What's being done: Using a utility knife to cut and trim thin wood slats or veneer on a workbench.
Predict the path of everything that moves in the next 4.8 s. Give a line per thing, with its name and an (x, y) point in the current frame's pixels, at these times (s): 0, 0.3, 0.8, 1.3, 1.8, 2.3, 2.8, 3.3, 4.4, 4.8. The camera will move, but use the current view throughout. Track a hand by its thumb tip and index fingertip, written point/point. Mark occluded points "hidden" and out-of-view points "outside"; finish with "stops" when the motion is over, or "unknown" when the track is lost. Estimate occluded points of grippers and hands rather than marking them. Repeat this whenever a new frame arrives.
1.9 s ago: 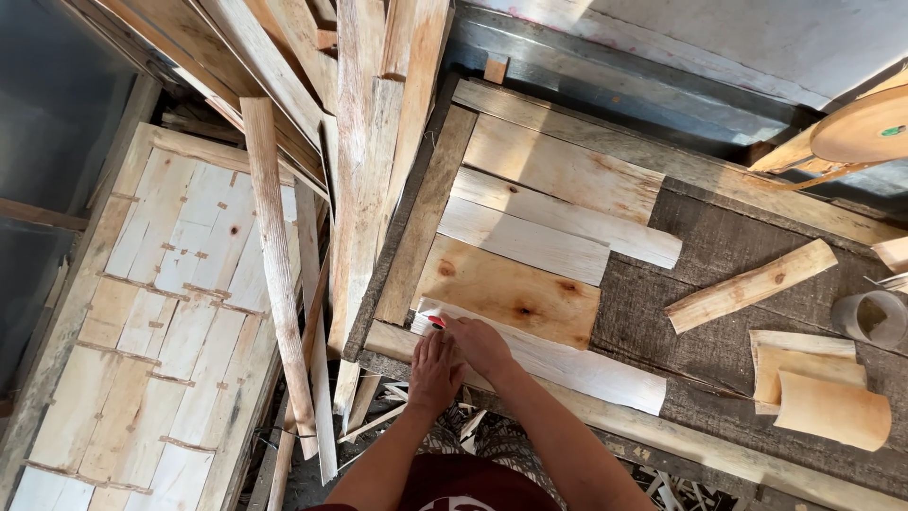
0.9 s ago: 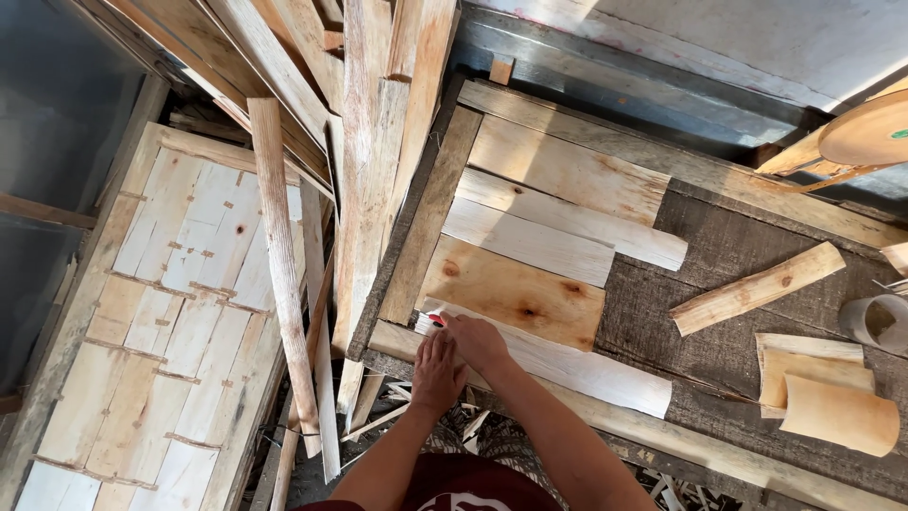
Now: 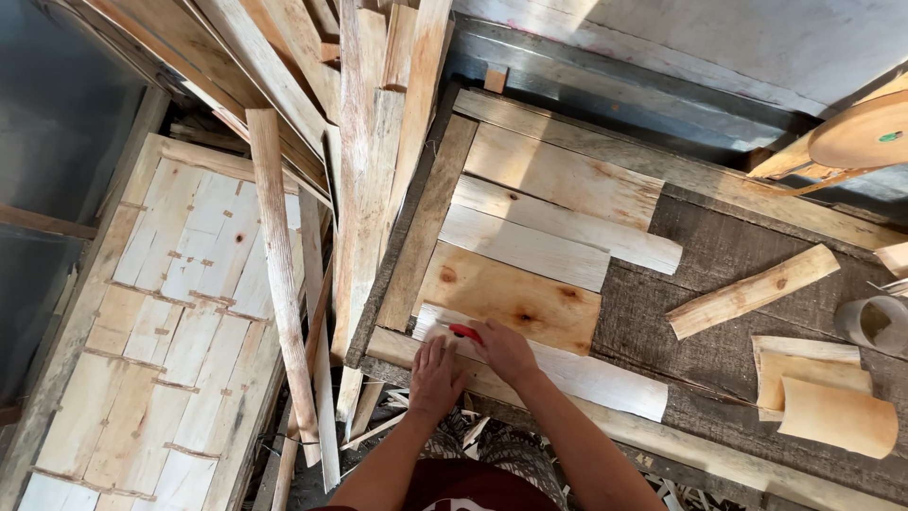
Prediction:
red utility knife: (463, 332) (493, 327) (501, 315) (640, 296) (709, 312) (702, 296) (689, 303) (718, 271) (693, 243) (693, 242)
long white veneer strip: (545, 365) (547, 365) (546, 367) (598, 343) (646, 348) (656, 338) (653, 342) (658, 337) (649, 336) (648, 336)
left hand: (467, 371)/(451, 340) (466, 371)/(452, 341) (472, 369)/(460, 342) (559, 342)/(553, 316) (626, 324)/(623, 299) (654, 316)/(658, 292) (661, 296)/(666, 270) (657, 294)/(666, 265) stops
right hand: (473, 341)/(471, 323) (500, 340)/(507, 330) (505, 334)/(508, 329) (617, 301)/(623, 302) (683, 314)/(689, 315) (682, 304)/(685, 304) (693, 314)/(693, 316) (710, 283)/(725, 262) (689, 258)/(704, 236) (688, 258)/(704, 236)

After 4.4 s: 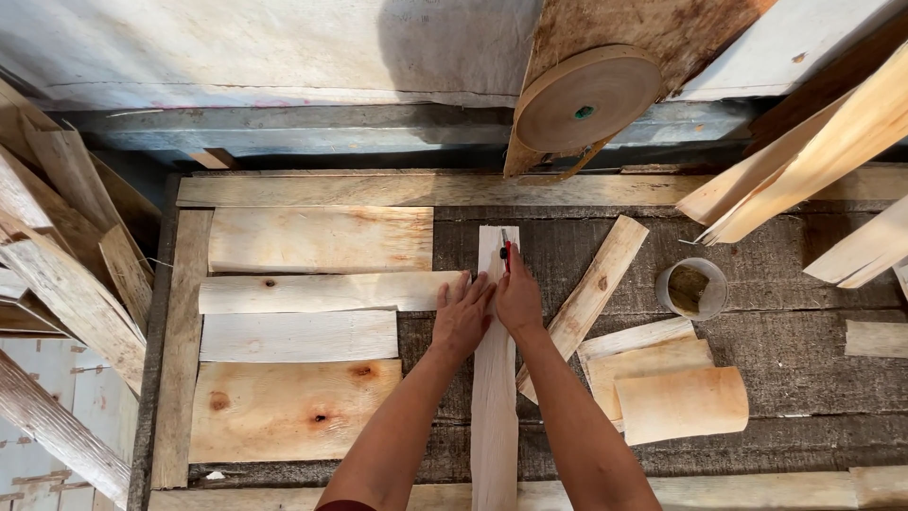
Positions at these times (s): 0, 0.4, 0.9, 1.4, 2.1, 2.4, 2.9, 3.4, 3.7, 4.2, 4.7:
red utility knife: (505, 254) (506, 252) (503, 262) (500, 277) (499, 293) (500, 300) (501, 324) (505, 330) (509, 302) (506, 304) (505, 315)
long white veneer strip: (495, 366) (494, 366) (493, 368) (493, 374) (495, 373) (495, 372) (495, 369) (496, 362) (501, 336) stops
left hand: (489, 317)/(491, 282) (490, 314)/(492, 281) (490, 314)/(489, 282) (486, 317)/(491, 284) (490, 323)/(491, 285) (490, 322)/(492, 284) (493, 322)/(492, 283) (486, 309)/(490, 279) (491, 329)/(497, 300) stops
right hand: (505, 272)/(515, 242) (505, 271)/(516, 242) (499, 287)/(513, 253) (495, 303)/(511, 268) (498, 323)/(511, 287) (499, 330)/(513, 293) (501, 357)/(514, 318) (504, 359)/(518, 323) (506, 333)/(522, 296) (501, 333)/(520, 299) (503, 344)/(518, 307)

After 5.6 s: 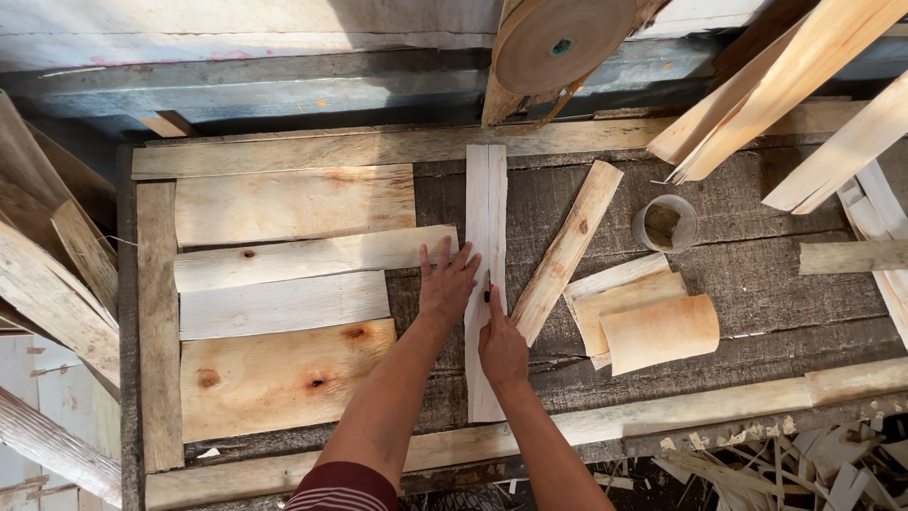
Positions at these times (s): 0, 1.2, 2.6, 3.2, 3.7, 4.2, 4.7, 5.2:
red utility knife: (488, 292) (498, 310) (491, 312) (492, 340) (493, 352) (488, 352) (490, 386) (491, 416)
long white veneer strip: (485, 281) (496, 266) (491, 253) stops
left hand: (471, 283)/(476, 255) (477, 290)/(482, 264) (477, 317)/(480, 288) (477, 318)/(482, 288) (481, 322)/(485, 291) (479, 345)/(485, 315) stops
right hand: (489, 324)/(498, 287) (495, 339)/(507, 302) (490, 343)/(502, 305) (492, 371)/(503, 334) (489, 384)/(505, 347) (484, 382)/(500, 345) (482, 421)/(501, 378) (486, 457)/(504, 414)

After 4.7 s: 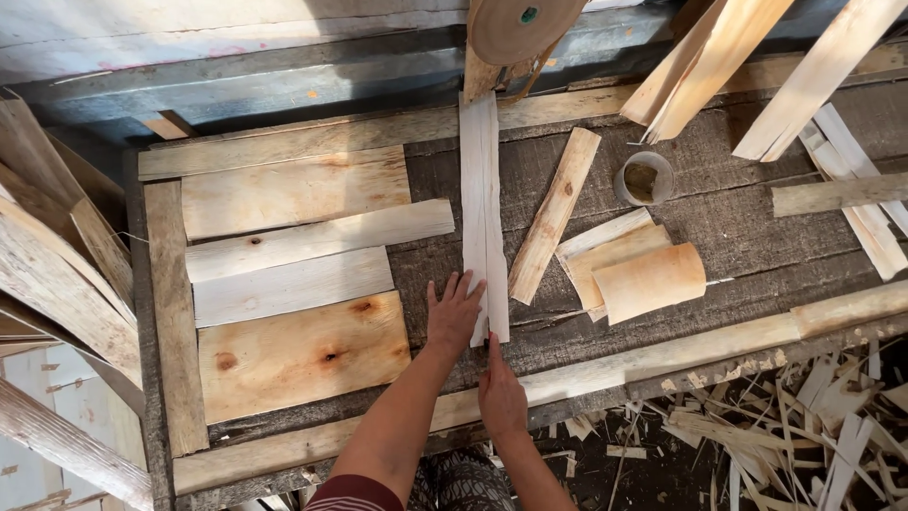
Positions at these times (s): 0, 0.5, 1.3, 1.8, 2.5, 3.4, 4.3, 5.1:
red utility knife: (491, 342) (495, 370) (511, 323) (559, 328) (489, 289) (503, 320) (436, 365) (429, 372)
long white veneer strip: (482, 220) (484, 222) (468, 229) (468, 230) (460, 227) (430, 276) (395, 379) (390, 381)
narrow white veneer strip: hidden hidden (493, 226) (584, 218) (575, 235) stops
left hand: (477, 308)/(483, 281) (477, 310)/(484, 284) (471, 316)/(476, 283) (473, 311)/(464, 281) (454, 289)/(447, 280) (462, 309)/(468, 314) (379, 398)/(363, 367) (373, 398)/(357, 370)
right hand: (487, 375)/(500, 334) (494, 408)/(507, 366) (500, 327)/(501, 333) (552, 325)/(552, 326) (473, 298)/(485, 296) (488, 340)/(503, 321) (447, 383)/(437, 355) (439, 386)/(434, 360)

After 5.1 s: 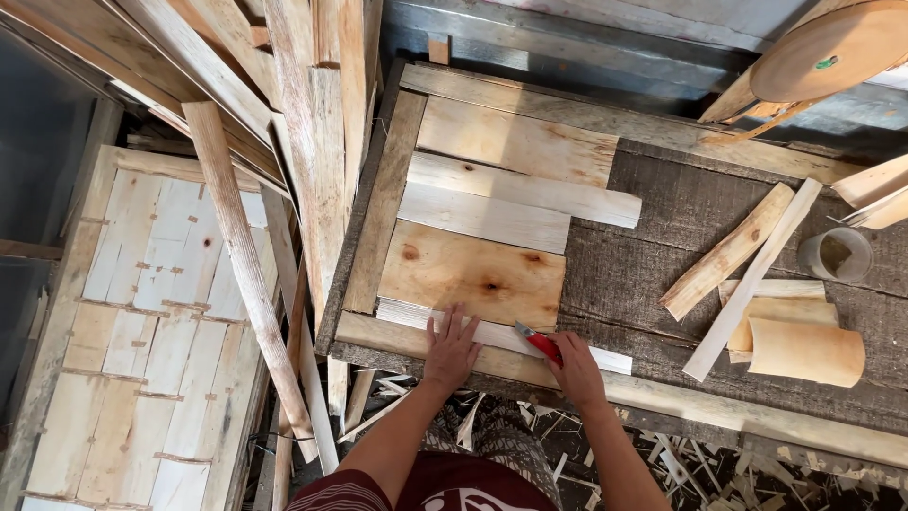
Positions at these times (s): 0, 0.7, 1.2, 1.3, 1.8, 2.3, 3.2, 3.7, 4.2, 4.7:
red utility knife: (541, 343) (566, 336) (563, 341) (564, 341) (563, 341) (560, 341) (562, 327) (544, 354) stops
left hand: (481, 344)/(476, 315) (477, 342)/(472, 313) (477, 340)/(469, 309) (477, 341)/(468, 309) (475, 342)/(468, 320) (472, 337)/(470, 323) (467, 330)/(474, 302) (474, 333)/(474, 302) stops
right hand: (546, 359)/(550, 336) (563, 350)/(578, 337) (559, 353)/(575, 341) (560, 354)/(576, 341) (561, 354)/(577, 341) (556, 345)/(559, 327) (561, 333)/(562, 318) (541, 355)/(539, 347) stops

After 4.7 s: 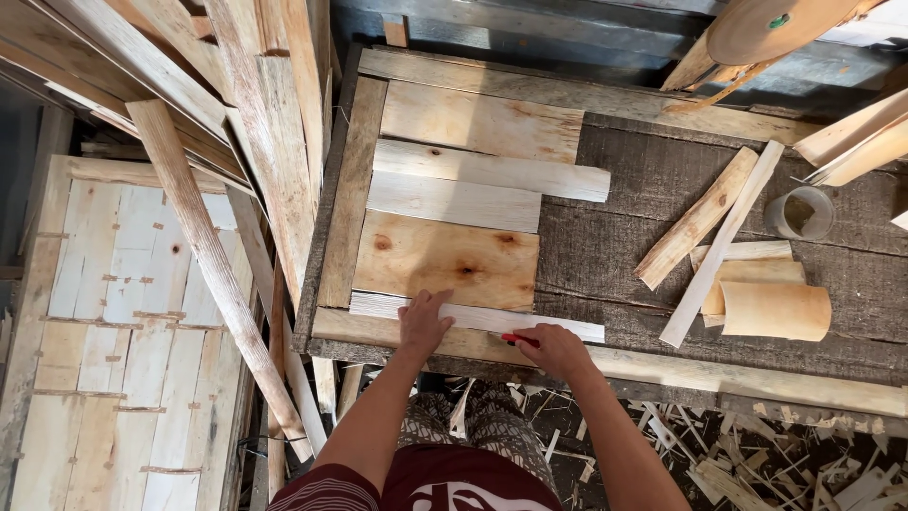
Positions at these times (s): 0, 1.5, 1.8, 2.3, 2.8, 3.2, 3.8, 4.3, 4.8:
red utility knife: (519, 339) (524, 335) (529, 336) (539, 339) (572, 340) (566, 319) (584, 322) stops
left hand: (453, 323)/(450, 291) (453, 324)/(450, 292) (452, 324)/(450, 293) (453, 326)/(450, 294) (452, 326)/(450, 295) (454, 325)/(451, 294) (445, 325)/(447, 304) (440, 323)/(427, 292) (439, 322)/(426, 292)
right hand: (518, 343)/(516, 333) (525, 341)/(522, 336) (529, 342)/(526, 337) (540, 344)/(536, 338) (571, 344)/(569, 339) (559, 327)/(565, 326) (581, 329)/(590, 325) stops

